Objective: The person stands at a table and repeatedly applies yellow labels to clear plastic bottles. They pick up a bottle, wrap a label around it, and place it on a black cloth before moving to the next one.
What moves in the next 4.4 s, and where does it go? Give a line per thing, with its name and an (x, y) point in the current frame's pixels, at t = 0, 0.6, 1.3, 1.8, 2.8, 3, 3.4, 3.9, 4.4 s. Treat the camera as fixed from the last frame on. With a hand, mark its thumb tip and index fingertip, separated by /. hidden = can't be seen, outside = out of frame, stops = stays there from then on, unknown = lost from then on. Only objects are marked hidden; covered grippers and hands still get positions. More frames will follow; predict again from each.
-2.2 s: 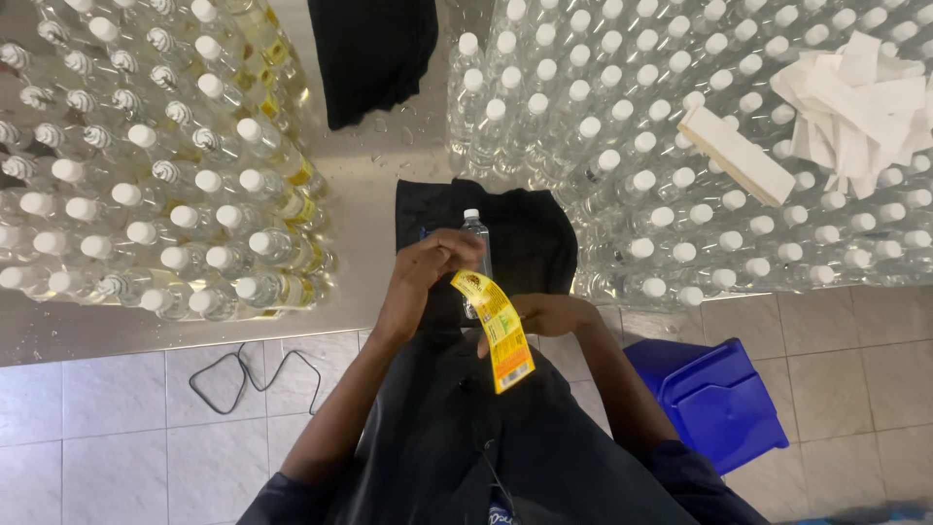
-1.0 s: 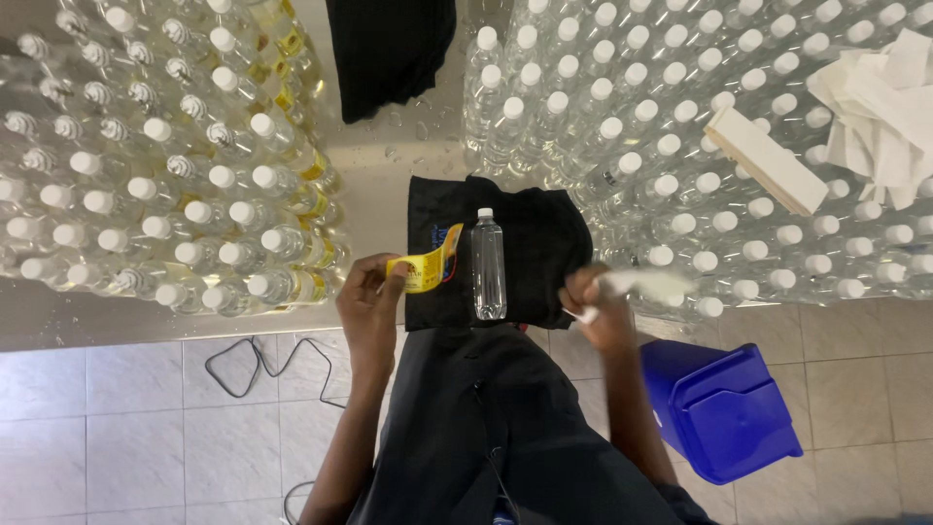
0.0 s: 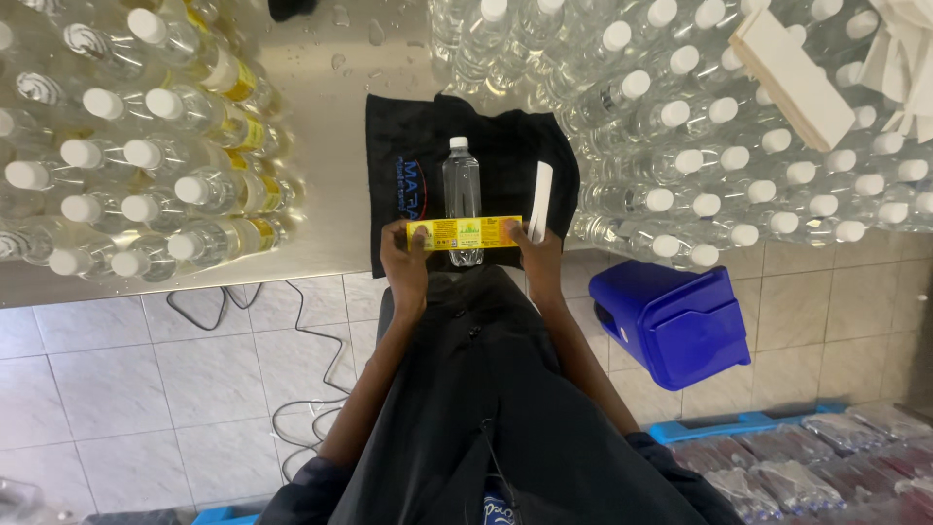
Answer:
clear plastic bottle: (462, 204) (462, 204) (462, 204) (461, 199) (458, 169) (461, 167) (376, 245) (263, 280) (238, 230)
yellow label: (465, 232) (464, 232) (458, 234) (445, 227) (442, 207) (459, 217) (400, 259) hidden hidden
white backing strip: (541, 201) (532, 202) (505, 206) (461, 243) (494, 161) (507, 171) (439, 200) (416, 194) (302, 187)
left hand: (421, 227)/(410, 225) (419, 228)/(411, 226) (420, 227)/(413, 226) (414, 225)/(408, 227) (483, 241)/(449, 209) (474, 230)/(430, 198) (440, 265)/(407, 229) (295, 260)/(244, 274) (295, 232)/(194, 263)
right hand: (506, 222)/(513, 232) (507, 217)/(509, 227) (485, 219)/(500, 222) (489, 245)/(484, 211) (481, 193)/(471, 191) (462, 192)/(460, 167) (420, 222)/(387, 216) (402, 210)/(388, 219) (286, 231)/(292, 153)

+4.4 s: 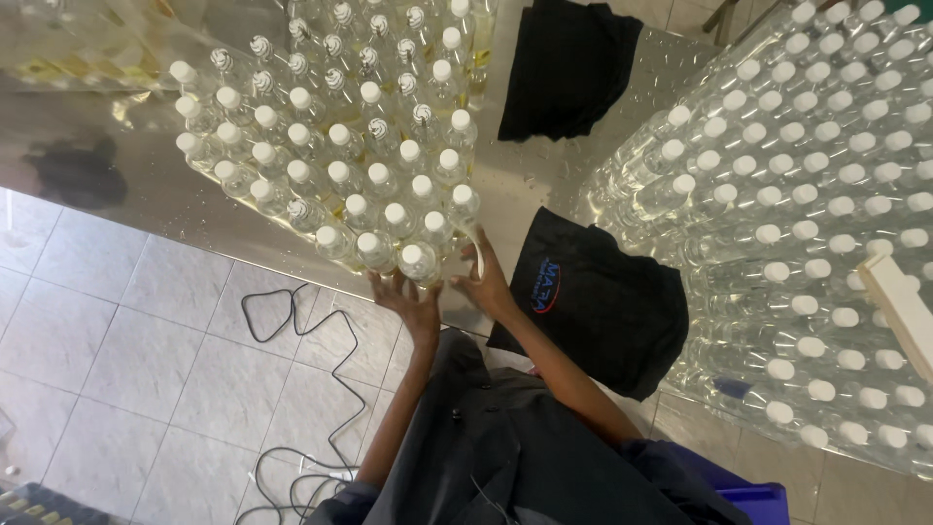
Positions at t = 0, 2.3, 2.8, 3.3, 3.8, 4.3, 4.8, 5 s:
clear plastic bottle: hidden (813, 437) (813, 437) (813, 437) (781, 429) (752, 422) (618, 325) (610, 324)
yellow label: hidden hidden hidden outside (631, 340) (572, 317) (593, 336) (592, 337)
right hand: (448, 278)/(479, 225) outside (884, 317)/(907, 290) (925, 345)/outside (763, 408)/(778, 388) (744, 397)/(751, 401) (599, 283)/(607, 294) (588, 273)/(594, 276)

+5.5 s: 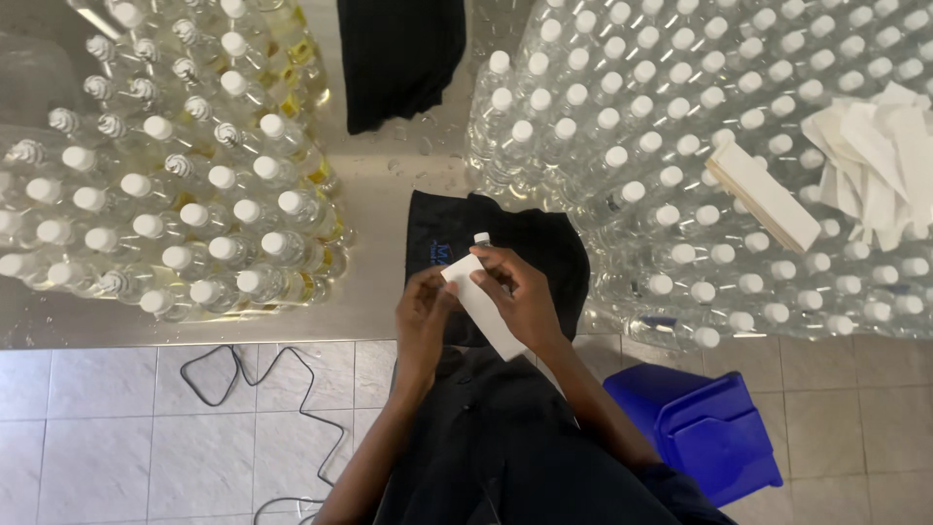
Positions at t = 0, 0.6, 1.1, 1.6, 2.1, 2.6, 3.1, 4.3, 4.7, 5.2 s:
clear plastic bottle: (483, 251) (483, 251) (483, 251) (483, 251) (483, 251) (483, 251) (483, 251) (483, 251) (513, 288) (493, 282)
yellow label: (483, 306) (472, 296) (473, 294) (450, 279) (475, 299) (474, 302) (476, 301) (519, 266) (466, 278) (491, 310)
white backing strip: hidden hidden hidden hidden hidden hidden hidden (492, 378) (446, 375) (442, 394)
left hand: (453, 283)/(450, 274) (454, 280)/(457, 273) (454, 281)/(459, 278) (420, 259)/(428, 252) (444, 280)/(442, 264) (497, 309)/(467, 253) (473, 279)/(497, 261) (517, 299)/(517, 285) (444, 290)/(448, 303) (455, 313)/(450, 327)
right hand: (474, 274)/(474, 249) (448, 302)/(451, 273) (505, 273)/(500, 274) (553, 284)/(554, 272) (505, 270)/(496, 269) (489, 286)/(483, 284) (491, 287)/(482, 283) (498, 296)/(497, 286) (522, 267)/(508, 260) (536, 298)/(539, 297)

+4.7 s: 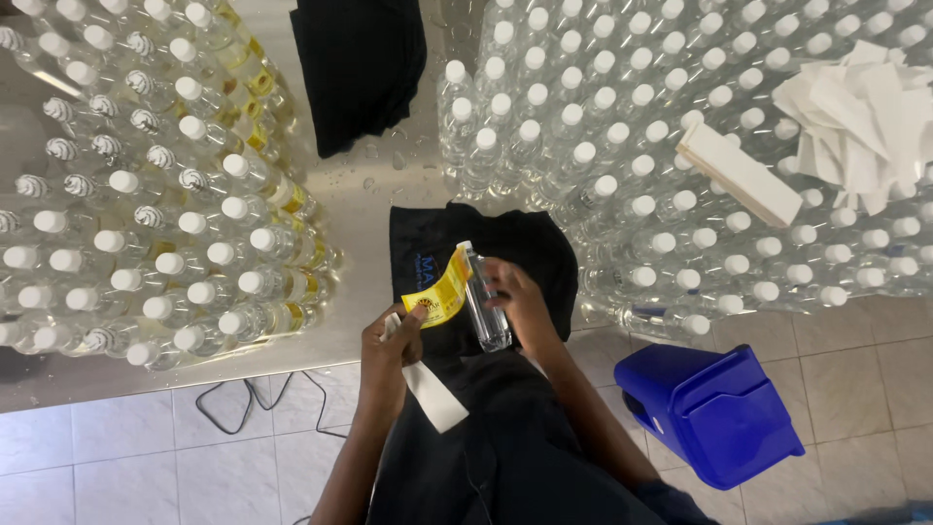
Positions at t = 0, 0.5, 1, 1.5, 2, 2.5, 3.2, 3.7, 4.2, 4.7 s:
clear plastic bottle: (484, 302) (476, 290) (476, 290) (476, 290) (476, 290) (476, 290) (476, 290) (465, 290) (478, 297) (486, 281)
yellow label: (442, 293) (478, 318) (483, 322) (483, 322) (484, 323) (482, 324) (473, 324) (456, 328) (462, 333) (457, 305)
white backing strip: (432, 394) (435, 408) (451, 406) (454, 403) (456, 406) (458, 405) (460, 403) (450, 402) (436, 406) (402, 391)
left hand: (420, 308)/(427, 320) (441, 325)/(438, 339) (447, 329)/(448, 338) (447, 329)/(448, 336) (445, 334)/(449, 341) (446, 333)/(449, 341) (446, 333)/(447, 340) (433, 335)/(434, 342) (441, 331)/(437, 334) (489, 353)/(482, 323)
right hand: (501, 274)/(487, 267) (524, 300)/(527, 298) (524, 299)/(529, 301) (526, 300)/(532, 304) (527, 300)/(531, 304) (525, 303)/(528, 305) (484, 344)/(486, 320) (463, 335)/(495, 294) (470, 301)/(477, 282) (484, 281)/(484, 261)

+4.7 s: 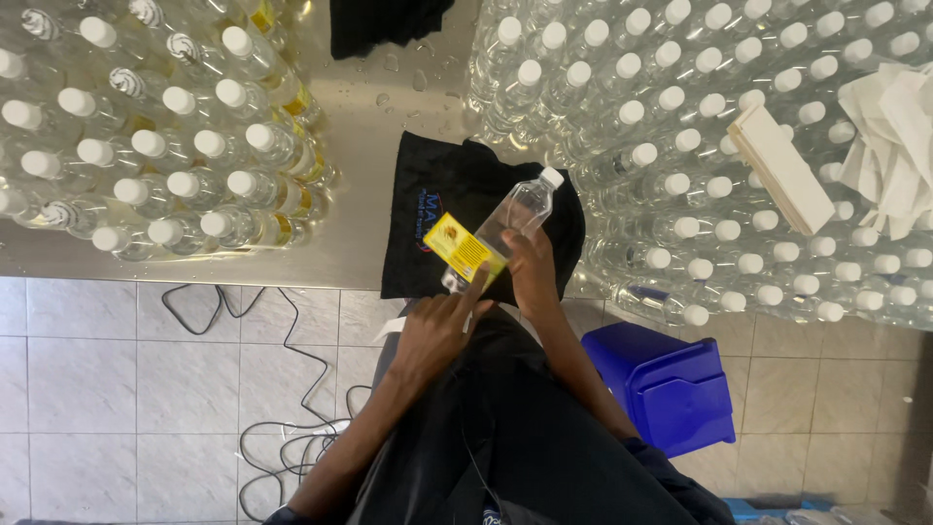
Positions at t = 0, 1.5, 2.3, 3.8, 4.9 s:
clear plastic bottle: (503, 230) (461, 222) (288, 217) hidden hidden
white backing strip: (394, 327) (417, 319) (327, 310) hidden hidden
left hand: (489, 305)/(489, 273) (447, 312)/(412, 255) (261, 280)/(273, 254) (583, 261)/(585, 251) (525, 232)/(522, 232)
right hand: (498, 230)/(500, 208) (480, 210)/(465, 183) (311, 246)/(324, 193) (769, 191)/(795, 157) (631, 258)/(638, 239)

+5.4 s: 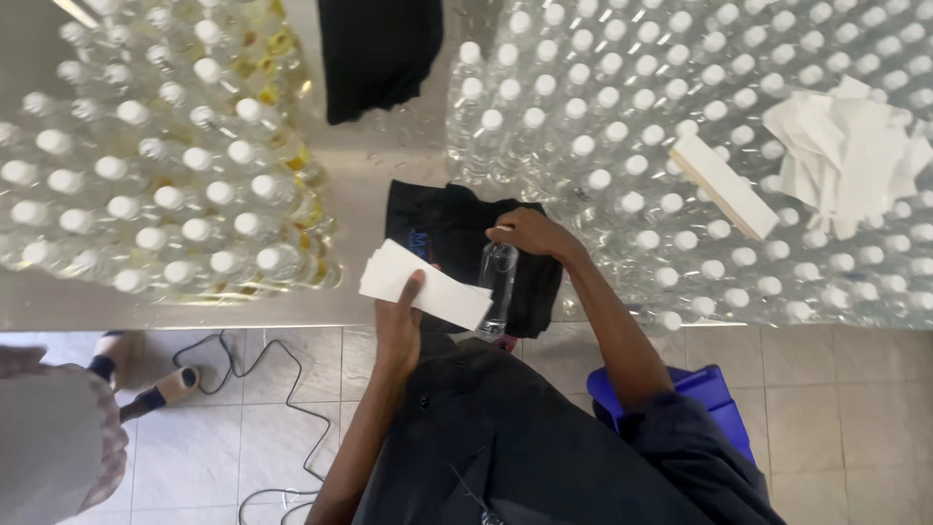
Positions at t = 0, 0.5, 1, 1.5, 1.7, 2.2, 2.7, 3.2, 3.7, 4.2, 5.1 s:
clear plastic bottle: (496, 286) (475, 273) stops
white-backed label strips: (426, 286) (437, 273) (551, 261) (609, 256) (617, 251) (605, 245) (570, 252) (545, 269) (562, 266) (554, 266) (506, 275)
single white-backed label: hidden hidden hidden (738, 212) (698, 236) (866, 146) (888, 144) (842, 139) (850, 138) (771, 158) (747, 178)
left hand: (422, 267)/(419, 261) (445, 252)/(425, 248) (551, 257)/(547, 256) (605, 251)/(594, 249) (621, 240)/(611, 238) (595, 249)/(586, 240) (551, 253)/(546, 258) (526, 267)/(521, 276) (543, 265)/(539, 270) (538, 270)/(529, 273) (481, 269)/(480, 263)
right hand: (488, 231)/(498, 240) (458, 274)/(461, 263) (568, 270)/(576, 271) (731, 218)/(726, 215) (692, 237)/(679, 230) (878, 151)/(873, 143) (790, 181)/(790, 169) (823, 159)/(858, 151) (841, 159)/(869, 144) (777, 179)/(782, 156) (508, 262)/(505, 238)

